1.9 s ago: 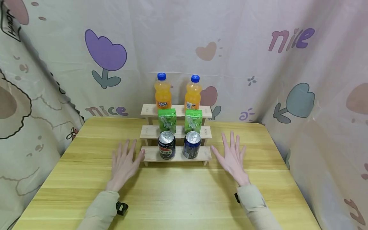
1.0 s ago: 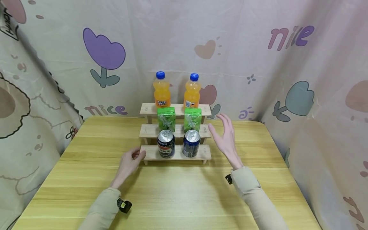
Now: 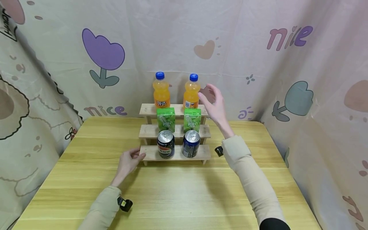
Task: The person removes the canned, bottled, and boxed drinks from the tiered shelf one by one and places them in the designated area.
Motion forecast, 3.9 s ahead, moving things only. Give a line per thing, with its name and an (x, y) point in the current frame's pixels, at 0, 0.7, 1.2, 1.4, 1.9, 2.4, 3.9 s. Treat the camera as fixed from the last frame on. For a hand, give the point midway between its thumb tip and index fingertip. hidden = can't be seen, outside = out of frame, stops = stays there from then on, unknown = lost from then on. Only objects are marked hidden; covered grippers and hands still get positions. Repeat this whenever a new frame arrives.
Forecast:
orange soda bottle with blue cap: (191, 93) (192, 93) (192, 93) (193, 92) (202, 90) (231, 101) (236, 127)
right hand: (199, 89) (189, 77) (188, 76) (189, 77) (201, 74) (231, 87) (238, 117)

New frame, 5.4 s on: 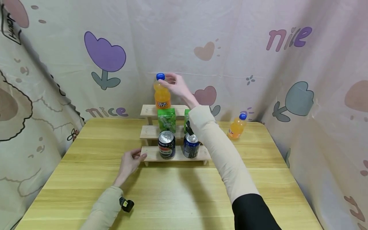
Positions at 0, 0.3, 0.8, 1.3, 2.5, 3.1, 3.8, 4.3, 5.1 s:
orange soda bottle with blue cap: (162, 93) (162, 93) (164, 92) (186, 81) (222, 122) (220, 127) stops
right hand: (157, 77) (153, 77) (155, 77) (183, 63) (222, 111) (221, 116) (221, 108) (202, 109) (188, 114)

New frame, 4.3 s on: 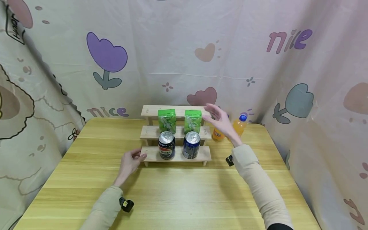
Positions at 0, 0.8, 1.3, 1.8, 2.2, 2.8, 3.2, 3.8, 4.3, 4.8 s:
green drink carton: (193, 121) (193, 121) (196, 119) (216, 118) (231, 122) (239, 131) (240, 136) (241, 142) stops
right hand: (202, 110) (189, 115) (194, 111) (215, 110) (232, 114) (240, 124) (241, 130) (241, 135) (241, 138) (243, 135)

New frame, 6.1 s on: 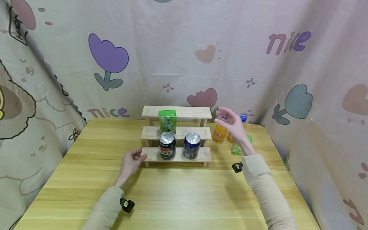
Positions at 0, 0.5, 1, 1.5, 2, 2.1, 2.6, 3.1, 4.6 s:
green drink carton: (167, 121) (167, 121) (167, 121) (167, 121) (168, 121) (168, 121) (171, 121) (190, 116) (222, 135)
right hand: (215, 115) (192, 114) (175, 113) (166, 113) (164, 115) (164, 115) (168, 114) (190, 109) (224, 129)

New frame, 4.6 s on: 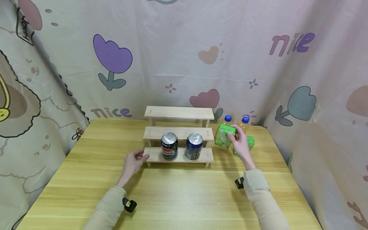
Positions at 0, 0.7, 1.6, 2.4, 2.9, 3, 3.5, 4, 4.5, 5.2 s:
green drink carton: (225, 136) (224, 143) stops
blue soda can: (194, 147) (194, 147) (194, 147) (194, 147) (194, 147) (194, 147) (194, 146) (194, 146) (195, 147) (214, 147)
right hand: (227, 130) (225, 136) (228, 137) (212, 136) (197, 140) (195, 140) (190, 141) (190, 142) (191, 143) (213, 142)

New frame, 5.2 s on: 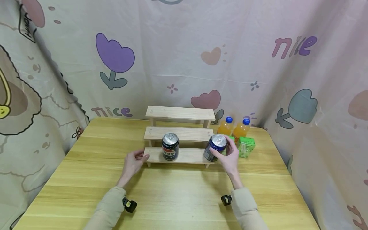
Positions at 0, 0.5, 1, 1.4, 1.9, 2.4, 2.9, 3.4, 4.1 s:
blue soda can: (215, 148) (232, 151) (244, 155) (248, 158) stops
right hand: (214, 143) (232, 147) (244, 151) (248, 154) (248, 156) (248, 155) (248, 148) (222, 140) (184, 142)

